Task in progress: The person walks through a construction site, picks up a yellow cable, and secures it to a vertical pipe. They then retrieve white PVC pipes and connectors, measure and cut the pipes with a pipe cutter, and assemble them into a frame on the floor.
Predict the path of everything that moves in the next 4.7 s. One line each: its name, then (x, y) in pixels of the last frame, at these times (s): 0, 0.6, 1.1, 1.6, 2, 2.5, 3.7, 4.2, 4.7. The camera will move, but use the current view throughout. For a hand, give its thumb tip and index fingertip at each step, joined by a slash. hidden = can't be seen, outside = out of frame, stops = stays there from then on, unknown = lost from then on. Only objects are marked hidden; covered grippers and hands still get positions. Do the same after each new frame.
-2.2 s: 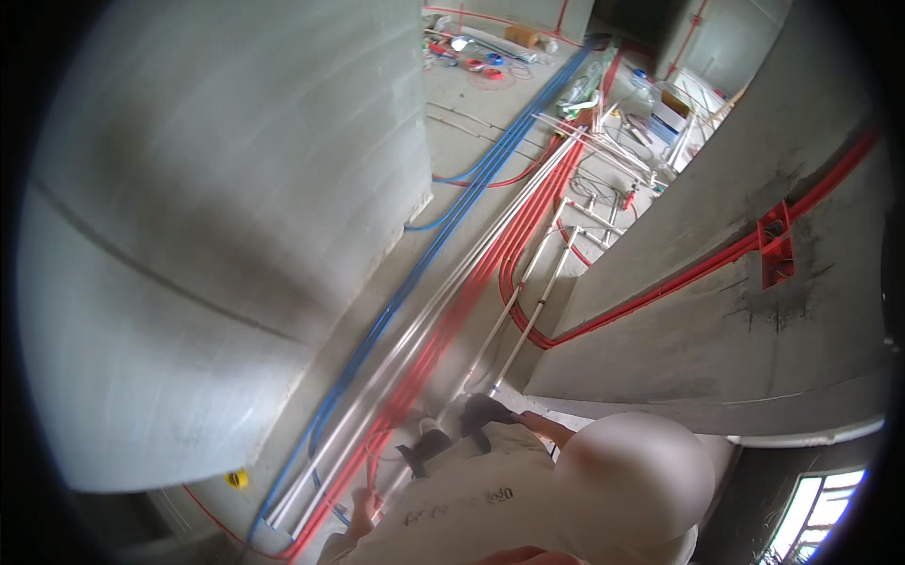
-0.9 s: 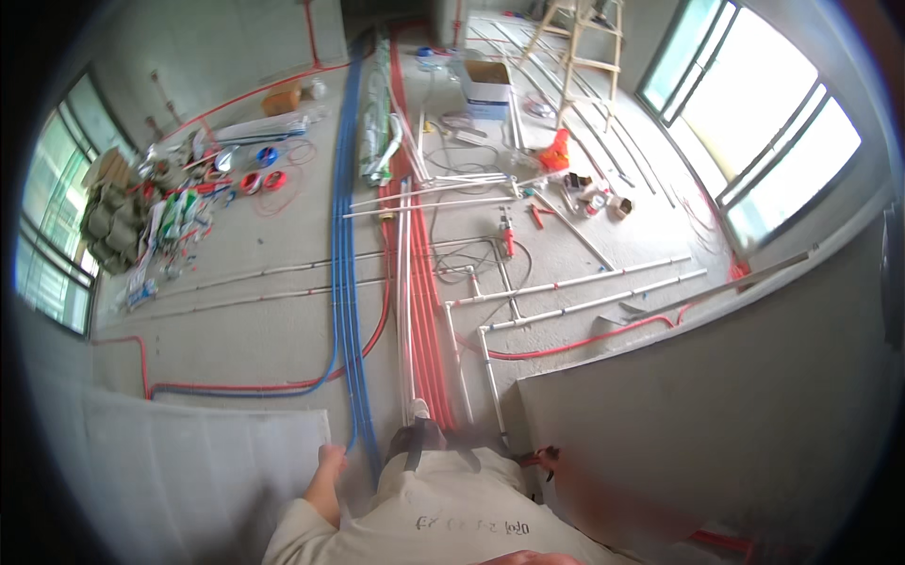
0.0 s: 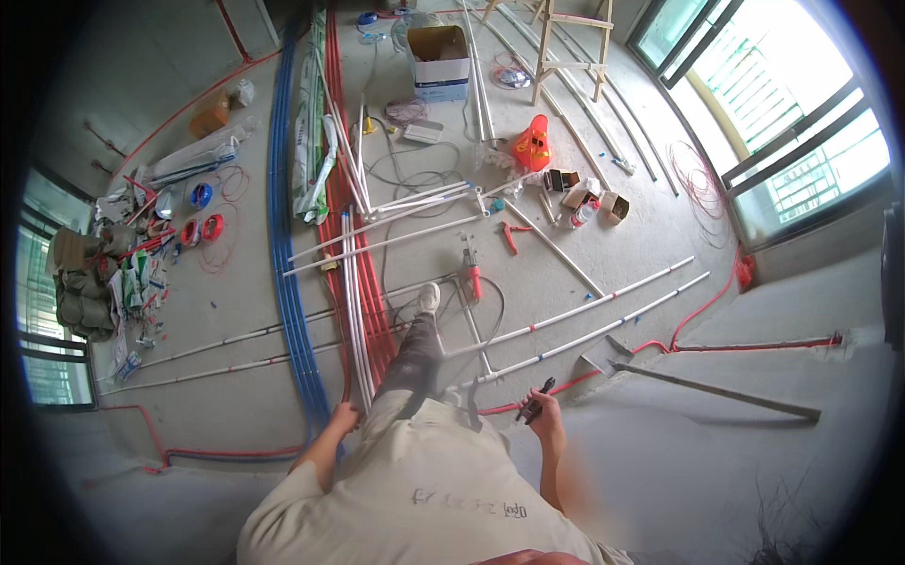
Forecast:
black-handled pliers: (536, 403) (560, 338) (574, 253) (537, 258) (530, 253) stops
short white PVC pipe: (546, 208) (546, 208) (546, 208) (546, 208) (546, 208) (537, 208) (542, 248) (466, 333) hidden
left hand: (361, 413)/(360, 416) (371, 215)/(373, 218) (378, 312)/(379, 316) (381, 302)/(380, 306) (404, 371)/(404, 376) (415, 362)/(414, 368) (524, 290)/(503, 303) (462, 385)/(468, 394) (460, 426)/(466, 435)
right hand: (531, 390)/(533, 389) (556, 340)/(557, 343) (564, 262)/(570, 272) (534, 271)/(542, 270) (529, 249)/(538, 245) (545, 213)/(546, 208) (557, 260)/(557, 259) (533, 250)/(535, 249) (533, 211)/(531, 213)

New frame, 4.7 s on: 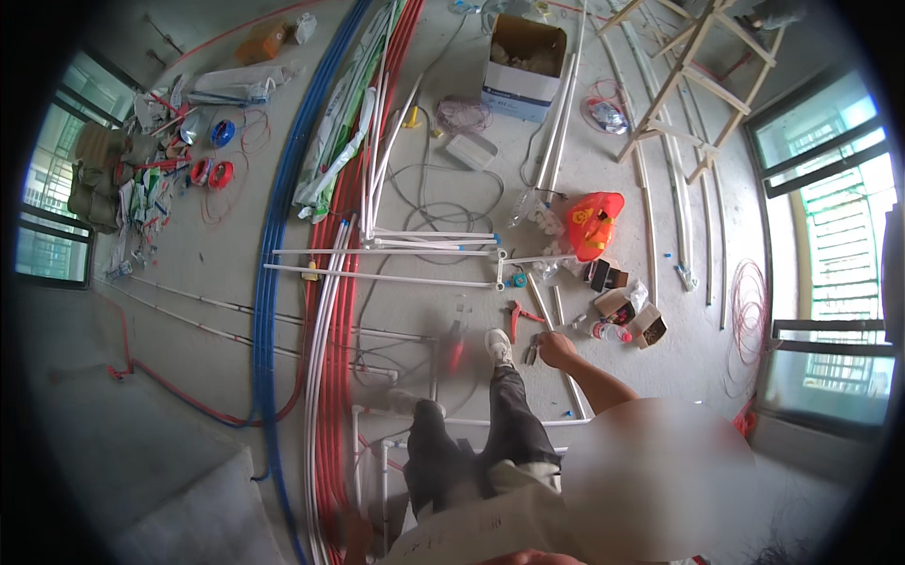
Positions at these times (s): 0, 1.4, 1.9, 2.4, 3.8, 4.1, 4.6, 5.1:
short white PVC pipe: hidden (433, 519) (364, 535) (349, 553) outside outside outside outside
longer white PVC pipe: (539, 260) (555, 303) (402, 338) (260, 393) outside outside outside outside
left hand: (365, 512)/(368, 519) (448, 538)/(456, 548) (399, 527)/(402, 530) (374, 543)/(383, 543) outside outside outside outside
right hand: (541, 344)/(539, 342) (548, 310)/(545, 293) (418, 345)/(416, 335) (267, 394)/(267, 388) outside outside outside outside

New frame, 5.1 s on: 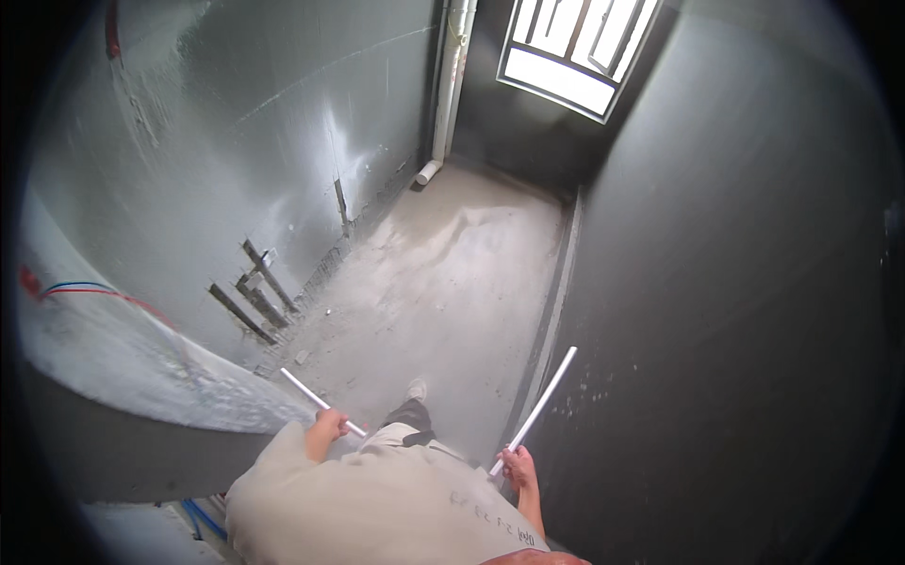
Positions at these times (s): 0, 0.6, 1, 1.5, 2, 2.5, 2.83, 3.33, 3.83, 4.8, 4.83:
short white PVC pipe: (322, 404) (385, 288) (415, 216) (444, 156) stops
longer white PVC pipe: (536, 411) (592, 262) (557, 180) (510, 127) (475, 132) (456, 152) (448, 160) stops
left hand: (343, 413)/(341, 412) (400, 301)/(398, 301) (430, 224)/(429, 225) (456, 159)/(454, 162) (449, 160)/(449, 161) (457, 156)/(454, 159) (449, 157)/(449, 160) stops
right hand: (503, 448)/(504, 449) (563, 270)/(565, 269) (541, 182)/(541, 184) (503, 131)/(504, 133) (470, 137)/(470, 139) (454, 154)/(454, 155) stops

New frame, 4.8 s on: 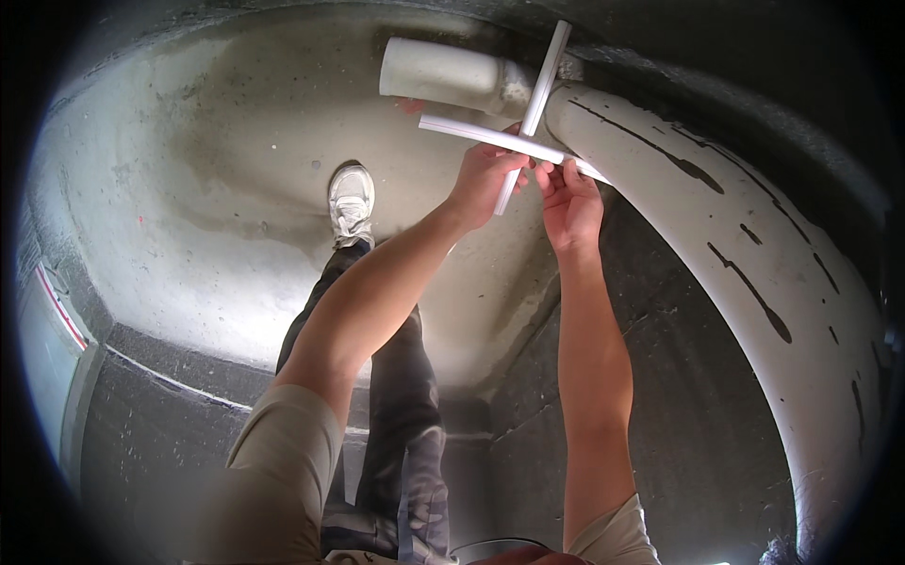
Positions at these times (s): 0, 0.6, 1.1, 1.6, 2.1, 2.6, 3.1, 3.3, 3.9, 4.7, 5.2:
short white PVC pipe: (532, 117) (519, 121) (522, 122) (524, 120) (525, 120) (527, 116) (527, 114) (513, 153) (270, 516) hidden hidden
longer white PVC pipe: (530, 148) (538, 144) (535, 143) (536, 144) (534, 143) (536, 143) (531, 149) (535, 208) (251, 528) (132, 539) (170, 458)
left hand: (527, 154)/(531, 134) (517, 145)/(525, 143) (518, 148)/(525, 147) (519, 144)/(528, 141) (521, 147)/(527, 143) (523, 145)/(527, 147) (520, 137)/(528, 146) (500, 191)/(510, 201) (247, 523)/(256, 510) (133, 542)/(126, 534) (153, 444)/(165, 449)
right hand: (574, 161)/(563, 154) (573, 156)/(561, 149) (572, 156)/(561, 149) (571, 155)/(560, 148) (572, 155)/(559, 149) (573, 155)/(559, 150) (572, 160)/(557, 155) (554, 211)/(535, 206) outside (124, 535)/(121, 533) unknown

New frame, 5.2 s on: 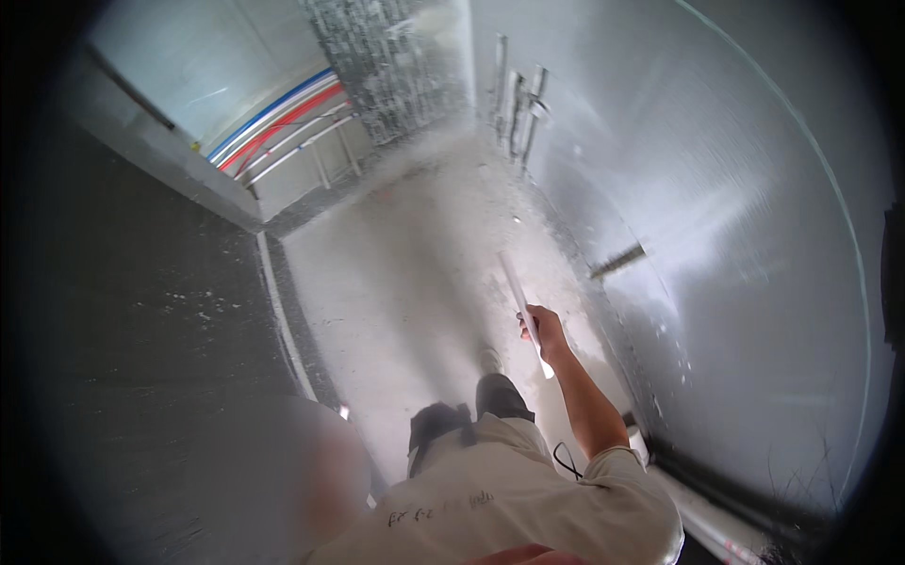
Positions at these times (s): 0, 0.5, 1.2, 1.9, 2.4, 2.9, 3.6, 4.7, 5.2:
short white PVC pipe: (527, 316) (403, 195) (289, 111) (245, 71) (285, 24) outside outside (630, 0) (669, 32)
longer white PVC pipe: (353, 449) (345, 433) (236, 133) (228, 81) (276, 16) outside outside outside outside
left hand: (358, 426)/(353, 438) (347, 424)/(346, 430) (194, 130)/(203, 132) (214, 79)/(216, 81) (273, 18)/(278, 22) outside outside outside outside
right hand: (532, 307)/(523, 319) (397, 187)/(391, 198) (288, 107)/(289, 115) (246, 68)/(242, 76) (285, 20)/(281, 25) outside outside (635, 2)/outside (676, 35)/(670, 33)

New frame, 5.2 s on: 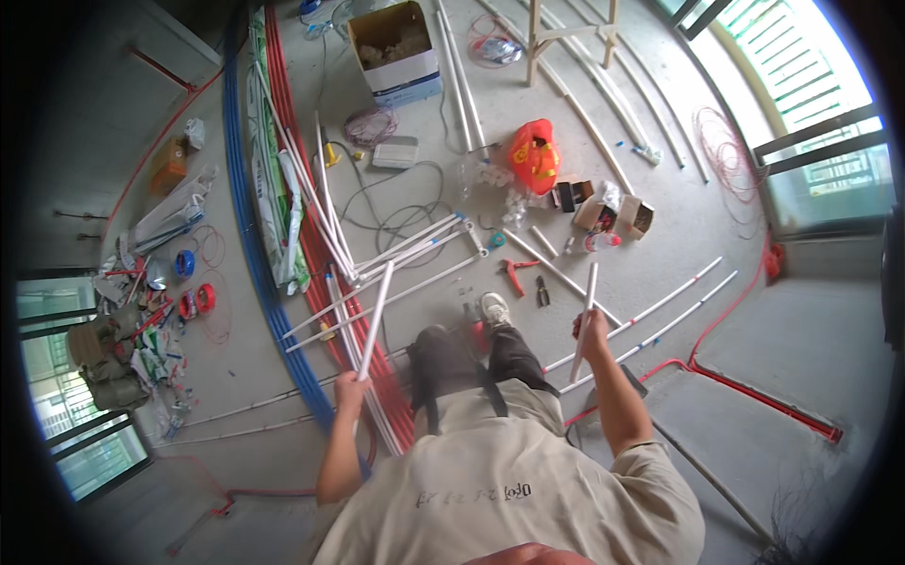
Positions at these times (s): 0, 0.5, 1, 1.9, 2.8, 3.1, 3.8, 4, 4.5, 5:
short white PVC pipe: (584, 323) (550, 296) (490, 256) (466, 243) (497, 225) (495, 227) (474, 237) (472, 240) (474, 236) (484, 229)
longer white PVC pipe: (369, 346) (409, 302) (429, 248) (421, 256) (445, 265) (442, 266) (448, 271) (450, 271) (454, 270) (457, 266)
left hand: (368, 379)/(366, 379) (405, 331)/(403, 337) (433, 262)/(433, 260) (427, 266)/(428, 262) (442, 279)/(444, 278) (440, 279)/(441, 279) (445, 276)/(449, 275) stops
right hand: (591, 310)/(581, 317) (552, 286)/(545, 294) (492, 251)/(487, 256) (469, 234)/(463, 238) (506, 218)/(497, 218) (502, 220)/(493, 220) (478, 235)/(470, 237) (476, 236)/(467, 238) (480, 232)/(471, 232) (490, 224)/(481, 222)

